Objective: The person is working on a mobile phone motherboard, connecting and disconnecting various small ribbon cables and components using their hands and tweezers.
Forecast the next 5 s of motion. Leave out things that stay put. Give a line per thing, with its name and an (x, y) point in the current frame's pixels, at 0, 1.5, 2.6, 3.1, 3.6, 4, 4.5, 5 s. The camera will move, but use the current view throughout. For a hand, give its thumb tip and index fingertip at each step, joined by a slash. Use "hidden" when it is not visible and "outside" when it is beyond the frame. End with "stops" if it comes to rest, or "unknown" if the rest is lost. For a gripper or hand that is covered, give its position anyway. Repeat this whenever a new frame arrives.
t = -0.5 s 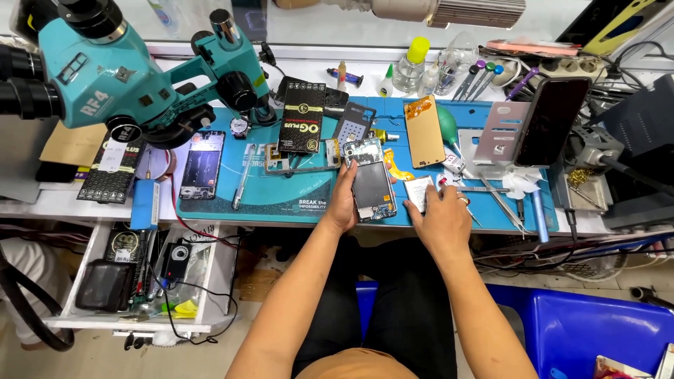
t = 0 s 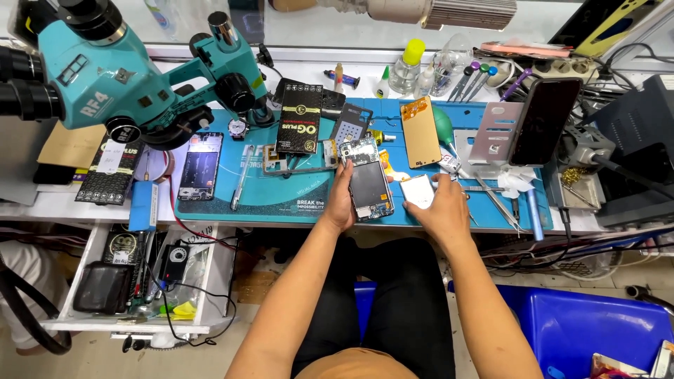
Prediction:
white phone battery: (418, 193) (364, 186) stops
left hand: (350, 165)/(361, 156) (332, 159)/(369, 155) (360, 166)/(353, 154) (362, 169)/(358, 156) stops
right hand: (408, 206)/(435, 179) (368, 185)/(377, 179) (379, 199)/(386, 183) (415, 221)/(418, 209) (431, 227)/(431, 219) (452, 241)/(450, 235) (410, 260)/(406, 256) (381, 283)/(376, 278)

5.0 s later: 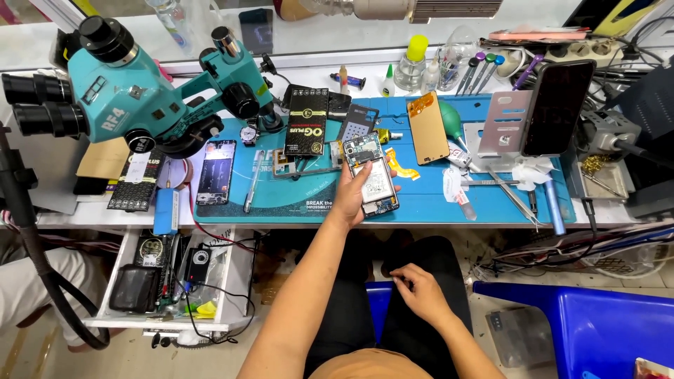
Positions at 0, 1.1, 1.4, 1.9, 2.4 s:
right hand: (396, 280)/(391, 275) (410, 262)/(407, 255) (406, 235)/(412, 232) (393, 211)/(395, 212) (394, 257)/(394, 252)

